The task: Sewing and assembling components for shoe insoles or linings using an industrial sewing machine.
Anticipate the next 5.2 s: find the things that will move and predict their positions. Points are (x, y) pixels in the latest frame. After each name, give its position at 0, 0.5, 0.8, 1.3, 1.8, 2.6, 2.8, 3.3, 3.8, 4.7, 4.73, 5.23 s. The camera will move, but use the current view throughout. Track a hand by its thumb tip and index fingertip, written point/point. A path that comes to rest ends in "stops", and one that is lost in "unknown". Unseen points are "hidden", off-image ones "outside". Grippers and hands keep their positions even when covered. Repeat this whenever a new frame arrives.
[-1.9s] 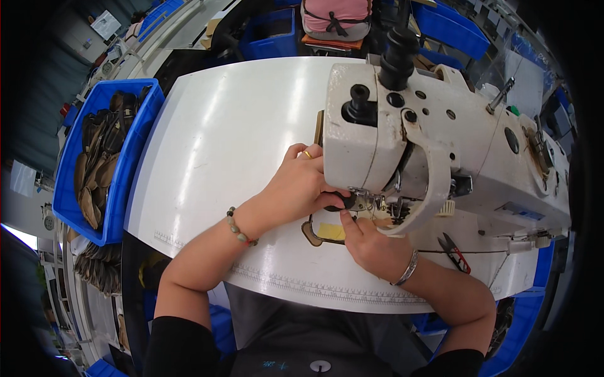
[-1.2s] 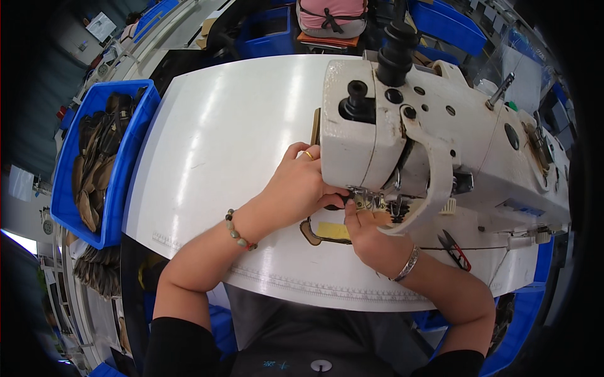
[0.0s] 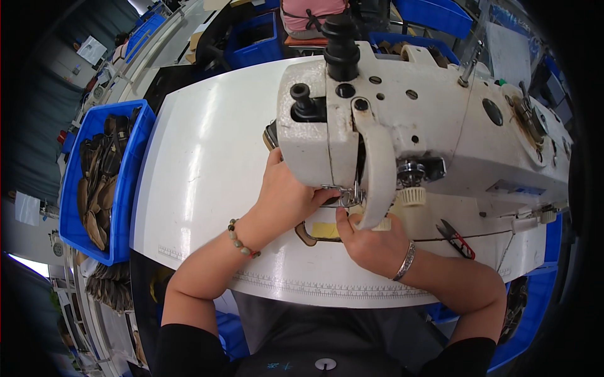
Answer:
dark plaid fabric piece with tan lining: (300, 170) (281, 179) (281, 187) (283, 187) (284, 187) (284, 187) (283, 188) (282, 187) (284, 187) stops
left hand: (333, 194)/(335, 176) (328, 193)/(331, 172) (328, 193)/(331, 172) (326, 187)/(329, 167) (322, 186)/(328, 168) (321, 186)/(326, 171) (323, 211)/(329, 193) (314, 217)/(330, 204) (315, 216)/(331, 205) (319, 206)/(333, 195) (317, 206)/(332, 195) (305, 192)/(327, 183)
right hand: (352, 232)/(341, 213) (348, 240)/(338, 216) (347, 239)/(337, 213) (349, 231)/(338, 212) (356, 228)/(344, 210) (352, 231)/(338, 212) (351, 232)/(340, 212) (351, 231)/(340, 212) (352, 232)/(343, 214) (348, 214)/(348, 213) (348, 213)/(348, 214) (342, 230)/(331, 212)

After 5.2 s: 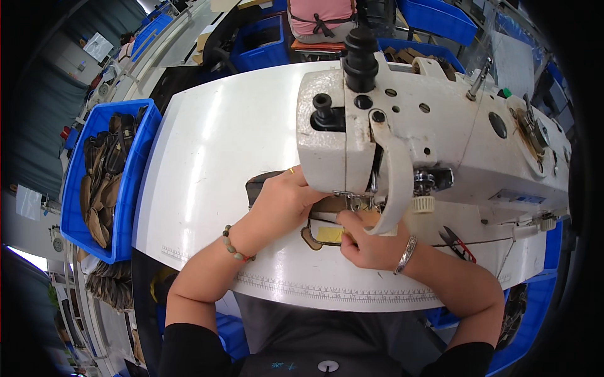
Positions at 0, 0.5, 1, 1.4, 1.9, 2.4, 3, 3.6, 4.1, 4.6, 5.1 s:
dark plaid fabric piece with tan lining: (294, 194) (296, 200) (294, 199) (294, 198) (295, 198) (300, 215) (307, 231) (312, 242) (312, 242) (318, 241) (321, 243)
left hand: (312, 196)/(334, 188) (327, 223)/(342, 210) (327, 224)/(340, 211) (323, 221)/(337, 209) (320, 219)/(338, 209) (327, 219)/(341, 203) (330, 215)/(338, 202) (332, 222)/(340, 209) (333, 227)/(322, 227) (327, 228)/(341, 210) (333, 229)/(344, 214)
right hand: (347, 234)/(337, 217) (346, 242)/(347, 240) (352, 240)/(351, 235) (350, 243)/(344, 230) (345, 242)/(346, 236) (351, 236)/(346, 224) (356, 237)/(350, 227) (347, 242)/(346, 235) (350, 239)/(344, 226) (348, 256)/(346, 244) (346, 262)/(347, 251)

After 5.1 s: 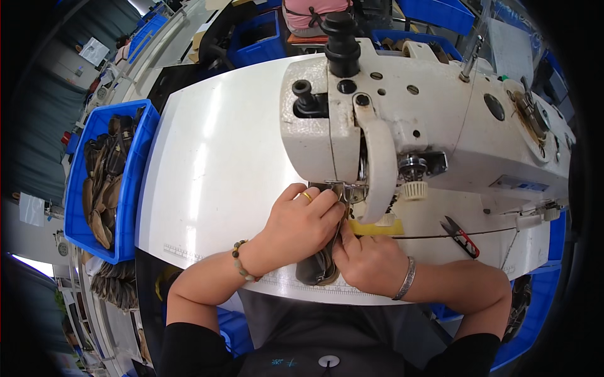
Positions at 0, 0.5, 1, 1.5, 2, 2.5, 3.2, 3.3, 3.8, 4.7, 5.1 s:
dark plaid fabric piece with tan lining: (320, 236) (321, 234) (322, 229) (323, 228) (325, 210) (327, 201) (322, 192) (322, 192) (327, 193) stops
left hand: (332, 221)/(342, 206) (326, 229)/(346, 213) (328, 234)/(341, 221) (326, 243)/(343, 227) (332, 211)/(341, 201) (329, 221)/(340, 213) (329, 222)/(338, 210) (321, 224)/(332, 212) (320, 221)/(335, 211) (336, 222)/(345, 214) (331, 211)/(339, 201)
right hand: (346, 254)/(347, 243) (345, 256)/(345, 240) (346, 260)/(351, 248) (343, 269)/(350, 258) (350, 241)/(349, 228) (348, 257)/(347, 241) (350, 238)/(346, 224) (351, 240)/(345, 225) (351, 240)/(346, 225) (345, 252)/(344, 238) (347, 235)/(340, 217)

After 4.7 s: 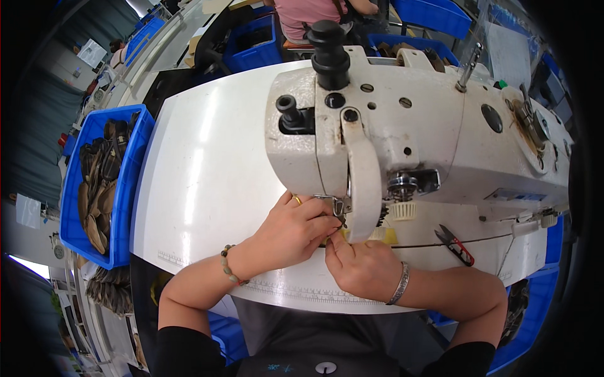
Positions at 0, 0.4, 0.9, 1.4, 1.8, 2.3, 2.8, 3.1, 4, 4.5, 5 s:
dark plaid fabric piece with tan lining: (323, 203) (320, 199) (318, 205) (306, 194) (300, 188) (291, 181) (290, 175) (292, 172) (286, 177) (277, 186) (272, 188)
left hand: (329, 231)/(338, 223) (324, 220)/(332, 210) (311, 211)/(327, 203) (317, 208)/(329, 201) (316, 215)/(331, 204) (316, 214)/(329, 202) (315, 220)/(323, 203) (310, 217)/(320, 203) (315, 219)/(325, 207) (319, 223)/(325, 211) (311, 220)/(320, 207)
right hand: (339, 261)/(337, 246) (340, 244)/(334, 226) (343, 243)/(334, 226) (343, 241)/(335, 223) (342, 242)/(334, 226) (344, 235)/(338, 226) (347, 227)/(352, 224) (350, 227)/(354, 221) (348, 226)/(346, 227) (345, 229)/(343, 223) (348, 247)/(351, 248)

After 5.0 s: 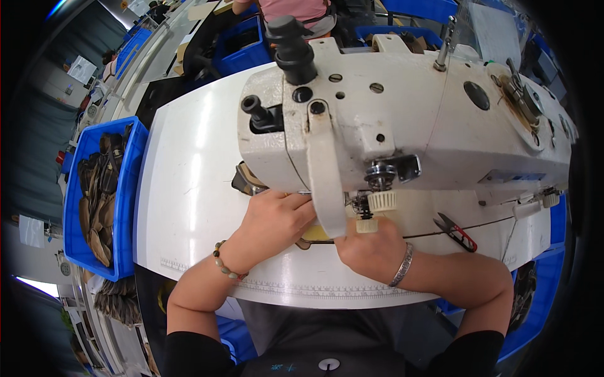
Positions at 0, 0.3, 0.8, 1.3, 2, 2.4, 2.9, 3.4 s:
dark plaid fabric piece with tan lining: (266, 188) (265, 191) (266, 193) (268, 195) (270, 183) (281, 240) (511, 307) hidden
left hand: (307, 217)/(315, 203) (302, 211)/(311, 199) (312, 223)/(324, 208) (308, 215)/(318, 203) (300, 214)/(310, 199) (312, 273)/(322, 265) (320, 293)/(323, 287) (324, 281)/(327, 270)
right hand: (346, 242)/(350, 242) (345, 240)/(349, 241) (343, 240)/(349, 242) (342, 241)/(348, 242) (346, 230)/(345, 221) (343, 244)/(340, 232) (526, 324)/(528, 313) (454, 258)/(459, 263)

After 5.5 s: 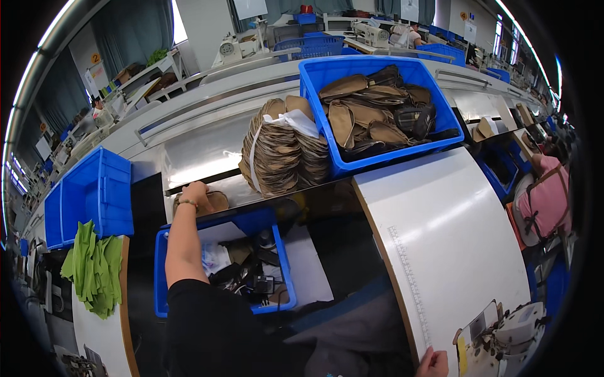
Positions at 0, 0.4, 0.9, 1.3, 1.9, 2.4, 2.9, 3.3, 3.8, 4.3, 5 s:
thin stack of tan fabric panels: (213, 202) (213, 197) (316, 173) (442, 263) (448, 292) (449, 294) (448, 291) (446, 292) (446, 291) (445, 290) (460, 291)
thick stack of tan fabric panels: (276, 115) (276, 115) (276, 115) (276, 115) (276, 115) (276, 115) (276, 115) (283, 113) (285, 114) (281, 95) (438, 231)
left hand: (212, 211)/(207, 193) (208, 211)/(204, 199) (326, 144)/(330, 141) (461, 229)/(456, 239) (331, 116)/(326, 106) (287, 157)/(291, 155) (299, 118)/(287, 118) (305, 122)/(292, 121) (298, 119)/(287, 122) (276, 89)/(270, 82) (449, 214)/(449, 210)
right hand: (431, 347)/(430, 358) (430, 346)/(428, 357) (424, 342)/(426, 349) (461, 300)/(452, 288) (447, 311)/(458, 295) (449, 313)/(460, 297) (449, 313)/(460, 296) (447, 312)/(458, 295) (447, 311)/(458, 294) (445, 310)/(457, 292) (464, 309)/(472, 291)

